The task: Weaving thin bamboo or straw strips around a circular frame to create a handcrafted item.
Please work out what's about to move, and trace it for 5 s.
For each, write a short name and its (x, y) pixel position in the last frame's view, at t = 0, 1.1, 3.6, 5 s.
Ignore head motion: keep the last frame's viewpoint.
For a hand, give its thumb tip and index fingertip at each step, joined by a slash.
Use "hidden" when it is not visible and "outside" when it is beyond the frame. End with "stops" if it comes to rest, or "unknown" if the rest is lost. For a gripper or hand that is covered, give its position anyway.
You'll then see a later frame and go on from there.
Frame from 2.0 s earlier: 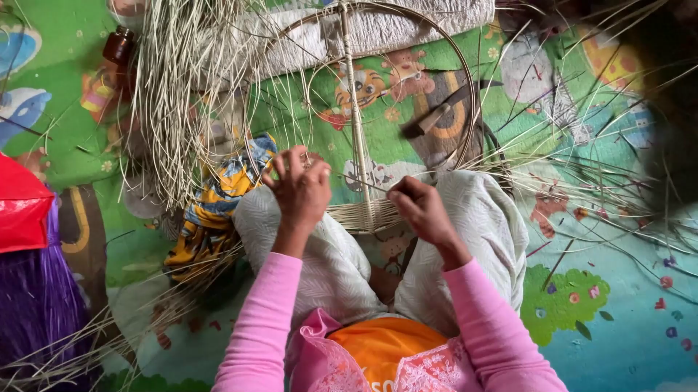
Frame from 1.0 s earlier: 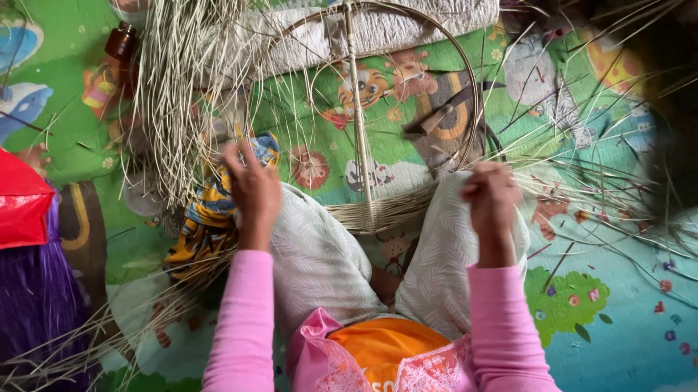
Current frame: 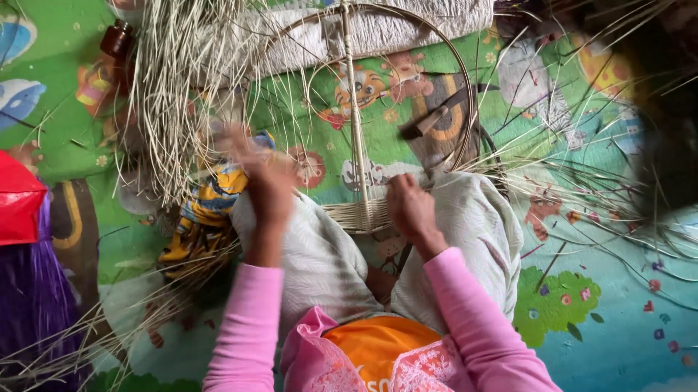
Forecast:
thin straw strip: (349, 176) (403, 204) (432, 194) (395, 190)
left hand: (279, 169)/(270, 169) (290, 249)/(292, 248) (250, 175)/(254, 176) (374, 188)/(370, 190)
right hand: (390, 189)/(393, 185) (517, 169)/(517, 170) (656, 198)/(650, 198) (413, 190)/(417, 193)

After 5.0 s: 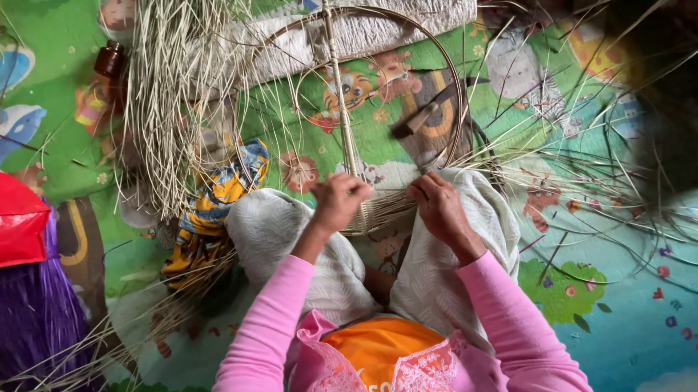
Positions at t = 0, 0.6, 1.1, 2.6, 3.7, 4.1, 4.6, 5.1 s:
thin straw strip: (390, 189) (438, 167) (372, 191) (374, 193) (373, 194) (369, 193) stops
left hand: (370, 188)/(367, 190) (311, 178)/(304, 187) (371, 191)/(365, 195) (364, 213)/(366, 196) (361, 192)/(355, 185) (360, 197)/(360, 186) (358, 199)/(358, 187) (353, 198)/(354, 192)
right hand: (408, 188)/(413, 191) (595, 141)/(619, 155) (378, 196)/(374, 193) (385, 188)/(378, 190) (385, 190)/(379, 192) (382, 192)/(376, 193) (371, 194)/(374, 196) (378, 196)/(378, 196)

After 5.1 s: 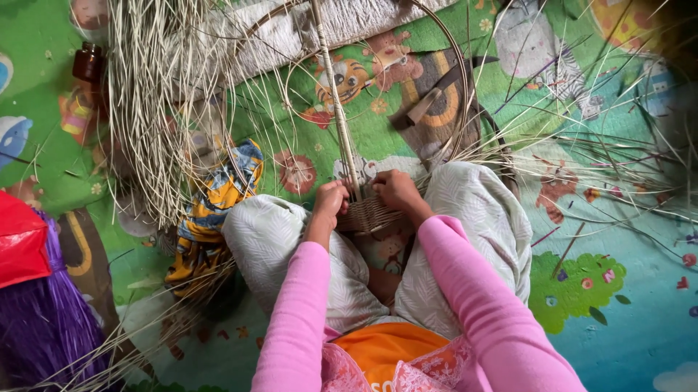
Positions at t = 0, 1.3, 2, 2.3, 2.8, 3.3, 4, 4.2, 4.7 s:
thin straw strip: (361, 185) (360, 187) (350, 199) (349, 199) (350, 199) (367, 190) (367, 187) (365, 186) (359, 186)
left hand: (348, 191)/(349, 184) (342, 188)/(344, 184) (315, 193)/(312, 191) (313, 195)/(312, 194) (313, 198)/(314, 198) (355, 197)/(360, 196) (356, 198)/(356, 205) (358, 198)/(356, 205) (342, 195)/(348, 189)
right hand: (374, 188)/(374, 187) (371, 186)/(373, 187) (373, 195)/(375, 195) (375, 192)/(375, 192) (375, 194)/(376, 194) (374, 193)/(374, 193) (374, 192)/(370, 176) (370, 194)/(367, 172) (367, 195)/(364, 174)

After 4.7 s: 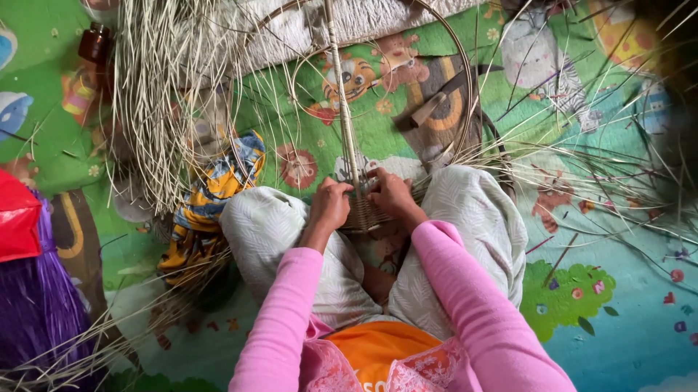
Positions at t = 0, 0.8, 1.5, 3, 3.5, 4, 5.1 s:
thin straw strip: (362, 188) (355, 186) (361, 191) (374, 184) (374, 185) (380, 194) hidden
left hand: (345, 196)/(351, 191) (342, 191)/(337, 178) (350, 195)/(336, 180) (362, 198)/(358, 187) (362, 200)/(359, 190) (361, 202)/(358, 191) (312, 159)/(301, 144)
right hand: (370, 199)/(368, 177) (366, 200)/(367, 176) (376, 193)/(374, 173) (384, 182)/(388, 172) (385, 183)/(389, 174) (393, 181)/(398, 169) (390, 184)/(397, 173)

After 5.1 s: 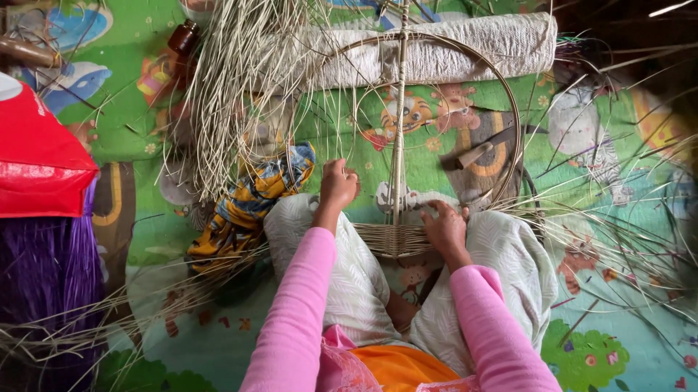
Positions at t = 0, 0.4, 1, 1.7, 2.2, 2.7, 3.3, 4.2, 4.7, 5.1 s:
thin straw strip: (337, 136) (338, 136) (336, 138) (336, 136) (337, 137) (343, 142) (393, 226) (429, 238) (426, 247) (467, 253)
left hand: (353, 177)/(344, 162) (354, 177)/(343, 162) (340, 163)/(340, 159) (341, 165)/(339, 160) (343, 162)/(341, 156) (354, 171)/(354, 167) (392, 232)/(398, 231) (417, 245)/(418, 248) (420, 254)/(418, 255) (427, 276)/(418, 283)
right hand: (421, 214)/(428, 205) (419, 207)/(440, 175) (416, 218)/(429, 194) (370, 233)/(392, 196) (365, 260)/(382, 232) (365, 261)/(381, 229) (392, 236)/(395, 223) (439, 245)/(440, 232) (429, 251)/(432, 252) (514, 229)/(517, 230)

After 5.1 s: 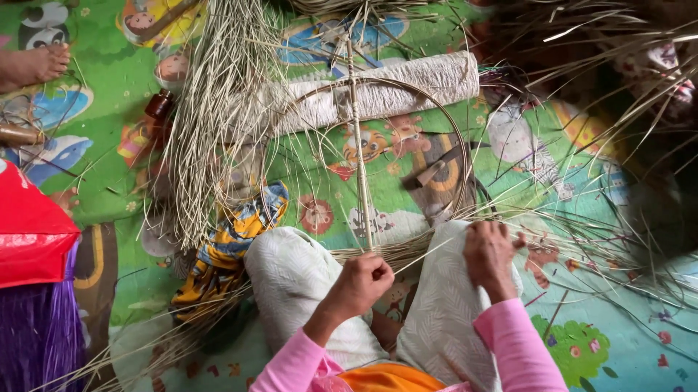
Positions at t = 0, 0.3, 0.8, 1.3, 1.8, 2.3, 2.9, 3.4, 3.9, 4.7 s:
thin straw strip: (428, 253) (427, 258) (404, 246) (401, 244) (398, 247) (420, 243) (424, 232) (386, 228) (398, 225) (379, 239)
left hand: (390, 274)/(383, 281) (348, 281)/(345, 286) (348, 243)/(350, 240) (389, 254)/(386, 256) (397, 252)/(397, 253) (308, 224)/(303, 226) (310, 222)/(309, 224) (385, 233)/(376, 232) (289, 216)/(288, 219) (370, 236)/(367, 239)
right hand: (468, 228)/(472, 229) (515, 232)/(520, 236) (468, 243)/(463, 248) (421, 237)/(417, 235) (410, 241)/(410, 253) (563, 236)/(562, 243) (583, 216)/(611, 217) (407, 220)/(404, 219) (524, 219)/(522, 221) (383, 231)/(385, 244)

